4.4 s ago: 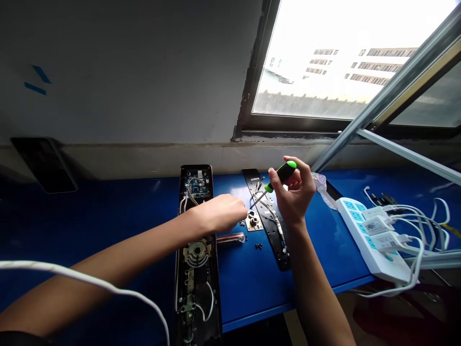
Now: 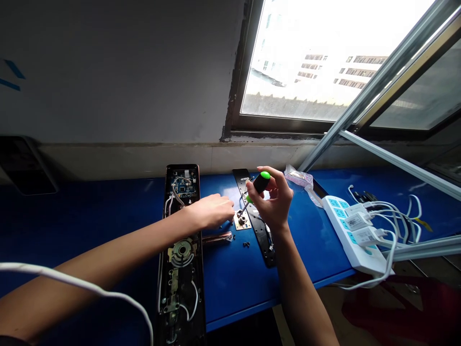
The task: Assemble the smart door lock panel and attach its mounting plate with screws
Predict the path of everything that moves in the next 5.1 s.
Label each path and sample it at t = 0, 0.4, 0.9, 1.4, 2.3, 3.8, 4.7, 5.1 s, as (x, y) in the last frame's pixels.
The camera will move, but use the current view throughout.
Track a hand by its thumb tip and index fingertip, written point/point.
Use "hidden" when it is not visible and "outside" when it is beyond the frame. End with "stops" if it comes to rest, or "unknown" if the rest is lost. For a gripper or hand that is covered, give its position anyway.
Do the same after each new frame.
green and black screwdriver: (257, 187) (252, 192) (248, 193) (247, 182) (180, 159) (163, 157) (152, 151) (140, 161)
small screw: hidden hidden hidden (217, 224) (159, 210) (148, 217) hidden hidden
right hand: (249, 185)/(257, 172) (244, 190)/(251, 177) (240, 192)/(247, 179) (234, 178)/(246, 162) (167, 154)/(179, 129) (161, 175)/(153, 99) (162, 180)/(140, 111) (155, 184)/(122, 127)

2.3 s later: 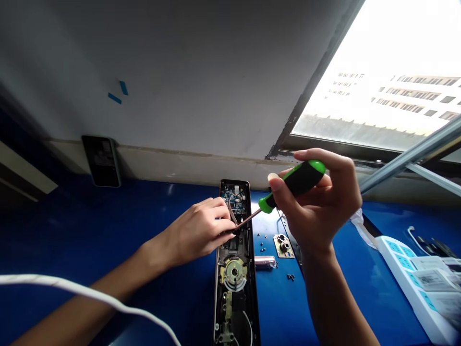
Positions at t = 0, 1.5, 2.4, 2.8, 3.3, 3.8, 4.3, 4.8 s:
green and black screwdriver: (287, 188) (279, 186) (262, 177) (242, 182) (240, 196) (246, 193) (245, 197) (250, 208)
small screw: (235, 229) (228, 236) hidden hidden hidden hidden hidden hidden
left hand: (234, 233)/(235, 232) (232, 244)/(228, 241) (222, 229)/(226, 202) (225, 228)/(228, 200) (227, 228)/(227, 201) (227, 231)/(229, 202) (226, 233)/(229, 204) (226, 233)/(230, 206)
right hand: (268, 179)/(294, 159) (259, 200)/(300, 134) (250, 201)/(285, 144) (237, 202)/(253, 155) (228, 212)/(242, 168) (257, 199)/(251, 168) (256, 203)/(254, 174) (250, 214)/(256, 184)

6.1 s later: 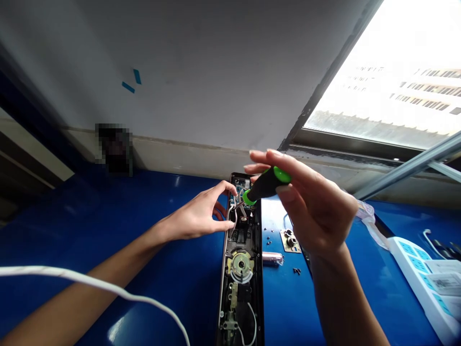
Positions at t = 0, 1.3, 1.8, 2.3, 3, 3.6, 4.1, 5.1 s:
green and black screwdriver: (263, 185) (262, 199) (258, 191) (256, 193) (331, 177) (292, 195) (299, 190) (318, 168)
small screw: hidden hidden hidden hidden hidden hidden (299, 239) (256, 218)
left hand: (235, 225)/(238, 198) (236, 224)/(240, 195) (237, 224)/(240, 195) (235, 225)/(239, 196) (243, 199)/(243, 182) (278, 236)/(271, 234) (274, 230)/(278, 226) (251, 224)/(253, 222)
right hand: (275, 193)/(273, 158) (254, 209)/(269, 177) (258, 207)/(264, 168) (250, 208)/(257, 169) (301, 192)/(352, 144) (286, 198)/(289, 182) (291, 194)/(290, 173) (304, 165)/(335, 138)

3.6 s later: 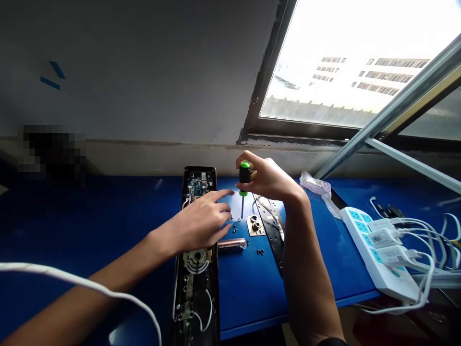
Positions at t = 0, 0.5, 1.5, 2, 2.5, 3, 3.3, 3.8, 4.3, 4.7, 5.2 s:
green and black screwdriver: (244, 183) (243, 177) (233, 153) (236, 152) (242, 151) (227, 164) (215, 179) (209, 185) (182, 211) (180, 217) (186, 208)
small screw: hidden (245, 223) (193, 209) (189, 207) (192, 205) (186, 214) hidden hidden hidden hidden hidden
left hand: (232, 224)/(229, 223) (223, 218)/(230, 214) (200, 216)/(203, 214) (198, 215)/(199, 211) (200, 211)/(203, 206) (191, 224)/(195, 204) (193, 225)/(197, 209) (193, 224)/(197, 212) (194, 220)/(186, 211) (194, 220)/(184, 212) (198, 219)/(182, 213)
right hand: (239, 187)/(240, 171) (237, 182)/(234, 162) (221, 151)/(241, 122) (224, 149)/(248, 117) (230, 143)/(255, 119) (221, 182)/(231, 129) (211, 197)/(210, 154) (206, 200)/(198, 163) (189, 223)/(162, 194) (188, 231)/(159, 204) (204, 212)/(169, 185)

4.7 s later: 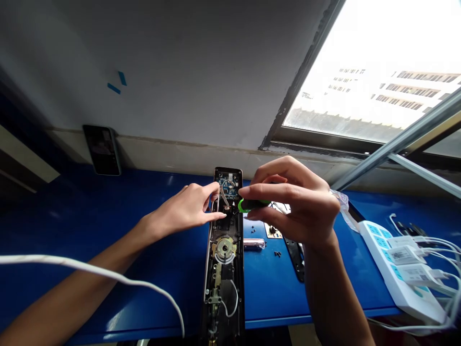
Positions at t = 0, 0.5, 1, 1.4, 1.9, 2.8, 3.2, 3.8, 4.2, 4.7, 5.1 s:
green and black screwdriver: (251, 204) (254, 198) (255, 196) (256, 194) (259, 190) (254, 189) (259, 189) (296, 178) (263, 189) (268, 186) (295, 169)
small screw: hidden hidden hidden hidden hidden hidden hidden hidden hidden (257, 221) (247, 214)
left hand: (225, 215)/(215, 207) (227, 214)/(214, 207) (227, 214)/(213, 208) (227, 214)/(212, 207) (227, 214)/(213, 208) (227, 214)/(211, 208) (226, 212)/(212, 210) (233, 216)/(214, 208) (248, 223)/(252, 213) (238, 216)/(244, 205) (239, 233)/(241, 216)
right hand: (248, 217)/(246, 191) (261, 203)/(251, 178) (262, 206)/(256, 179) (261, 202)/(260, 175) (263, 200)/(259, 168) (255, 199)/(248, 167) (255, 199)/(249, 175) (286, 184)/(291, 157) (258, 192)/(256, 182) (262, 187)/(262, 172) (289, 163)/(309, 144)

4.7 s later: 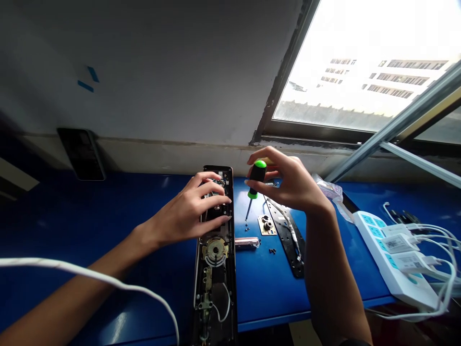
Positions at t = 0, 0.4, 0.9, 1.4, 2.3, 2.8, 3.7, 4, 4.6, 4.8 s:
green and black screwdriver: (256, 183) (278, 164) (276, 165) (259, 166) (261, 164) (262, 153) (243, 162) (241, 167) (243, 170) (243, 166)
small screw: (246, 221) (229, 216) (225, 214) (223, 216) (221, 214) (221, 208) hidden hidden hidden hidden
left hand: (226, 217)/(233, 204) (227, 234)/(230, 216) (226, 220)/(228, 218) (227, 225)/(225, 224) (227, 222)/(224, 219) (228, 216)/(225, 213) (224, 213)/(227, 198) (223, 213)/(227, 195) (221, 216)/(225, 195) (220, 217)/(225, 198)
right hand: (249, 185)/(249, 168) (271, 157)/(292, 136) (266, 159)/(294, 136) (258, 176)/(269, 125) (257, 173)/(278, 128) (248, 172)/(277, 109) (237, 176)/(245, 135) (234, 184)/(240, 138) (251, 175)/(249, 143) (258, 168)/(251, 134)

